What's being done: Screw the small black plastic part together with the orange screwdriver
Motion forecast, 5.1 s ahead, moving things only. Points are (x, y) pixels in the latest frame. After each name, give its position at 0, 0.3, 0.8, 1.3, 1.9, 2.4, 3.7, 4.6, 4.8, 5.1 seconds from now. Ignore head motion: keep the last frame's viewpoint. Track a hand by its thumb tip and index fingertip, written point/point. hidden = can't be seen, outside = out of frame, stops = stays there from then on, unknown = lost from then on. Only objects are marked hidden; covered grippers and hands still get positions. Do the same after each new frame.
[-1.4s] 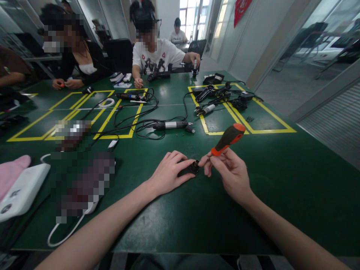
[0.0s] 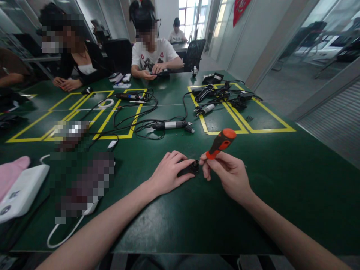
orange and black screwdriver: (218, 146) (216, 154) (220, 153) (218, 154) (221, 143) (220, 145) (222, 146) (220, 147) (222, 148) (219, 146)
right hand: (208, 159)/(202, 160) (205, 162)/(203, 166) (204, 162)/(202, 167) (203, 163)/(202, 168) (209, 157)/(201, 161) (209, 157)/(204, 162) (207, 161)/(207, 160) (205, 162)/(204, 162) (206, 160)/(205, 164) (208, 160)/(205, 159)

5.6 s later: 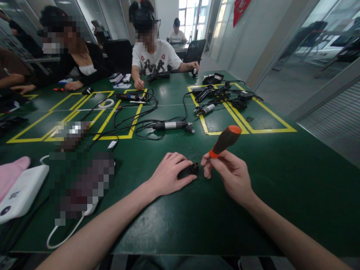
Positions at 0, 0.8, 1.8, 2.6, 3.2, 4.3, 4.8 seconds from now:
right hand: (211, 158)/(205, 158) (204, 161)/(207, 162) (203, 162)/(206, 162) (209, 159)/(203, 162) (205, 160)/(204, 159) stops

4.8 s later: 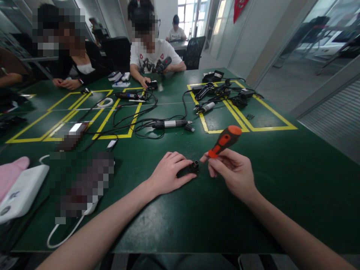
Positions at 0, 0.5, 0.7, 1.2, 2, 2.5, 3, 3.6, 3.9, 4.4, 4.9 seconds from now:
orange and black screwdriver: (222, 144) (225, 145) (225, 148) (223, 148) (218, 151) (222, 147) (222, 147) (223, 143) (222, 143) (226, 148) (223, 144)

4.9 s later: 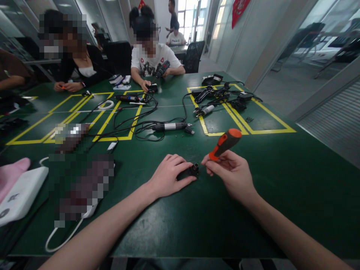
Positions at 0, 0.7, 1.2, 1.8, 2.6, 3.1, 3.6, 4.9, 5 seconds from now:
orange and black screwdriver: (222, 147) (221, 146) (221, 146) (222, 147) (222, 146) (221, 147) (222, 147) (209, 153) (209, 153)
small black plastic part: (190, 172) (190, 172) (190, 172) (190, 172) (190, 172) (190, 172) (190, 172) (194, 164) (195, 164)
right hand: (202, 163)/(208, 162) (204, 162)/(205, 164) (205, 162)/(205, 164) (204, 162)/(205, 162) (210, 159)/(204, 162) (206, 160)/(202, 162) (205, 162)/(204, 164) (197, 169)/(188, 160) (196, 169)/(188, 159)

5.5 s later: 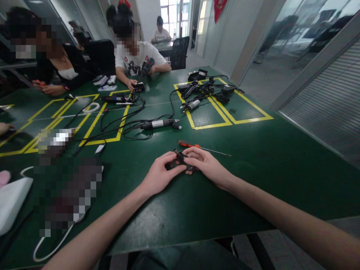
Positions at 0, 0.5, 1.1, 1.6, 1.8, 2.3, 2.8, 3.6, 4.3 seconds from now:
orange and black screwdriver: (195, 146) (195, 146) (195, 146) (195, 146) (195, 146) (197, 141) (153, 141) (160, 140) (161, 138)
small black plastic part: (180, 158) (165, 155) (149, 152) (167, 159) (168, 159) (168, 159) (168, 159) (205, 152) (236, 146)
dark metal shaft with round base: hidden (185, 157) (195, 153) (202, 140) (213, 151) (218, 160) (221, 158) (231, 153) (270, 140)
left hand: (186, 166)/(186, 165) (174, 164)/(173, 144) (160, 148)/(161, 147) (165, 155)/(167, 156) (165, 152)/(168, 151) (195, 144)/(196, 145) (153, 147)/(151, 146) (159, 136)/(156, 140) (160, 137)/(158, 141)
right hand: (180, 161)/(181, 157) (185, 162)/(182, 155) (191, 161)/(190, 151) (203, 143)/(201, 140) (212, 157)/(207, 153) (214, 167)/(209, 157) (187, 193)/(184, 191) (187, 159)/(187, 160) (228, 145)/(227, 148)

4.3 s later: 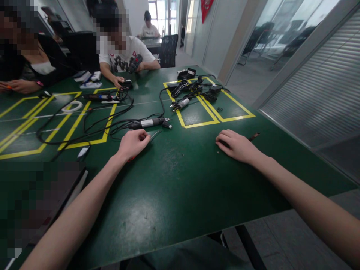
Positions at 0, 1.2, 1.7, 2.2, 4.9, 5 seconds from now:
orange and black screwdriver: (151, 139) (156, 135) stops
small black plastic part: (224, 143) (254, 140) (254, 140) (252, 137) (282, 140) (281, 140)
dark metal shaft with round base: (253, 137) (282, 139) (282, 139) (282, 139) (274, 142) (273, 142)
left hand: (150, 137)/(148, 142) (157, 135)/(155, 138) stops
right hand: (217, 143)/(216, 146) (196, 154)/(194, 153) (199, 148)/(195, 151) (245, 137)/(241, 137) (273, 144)/(276, 140) (272, 143)/(277, 141)

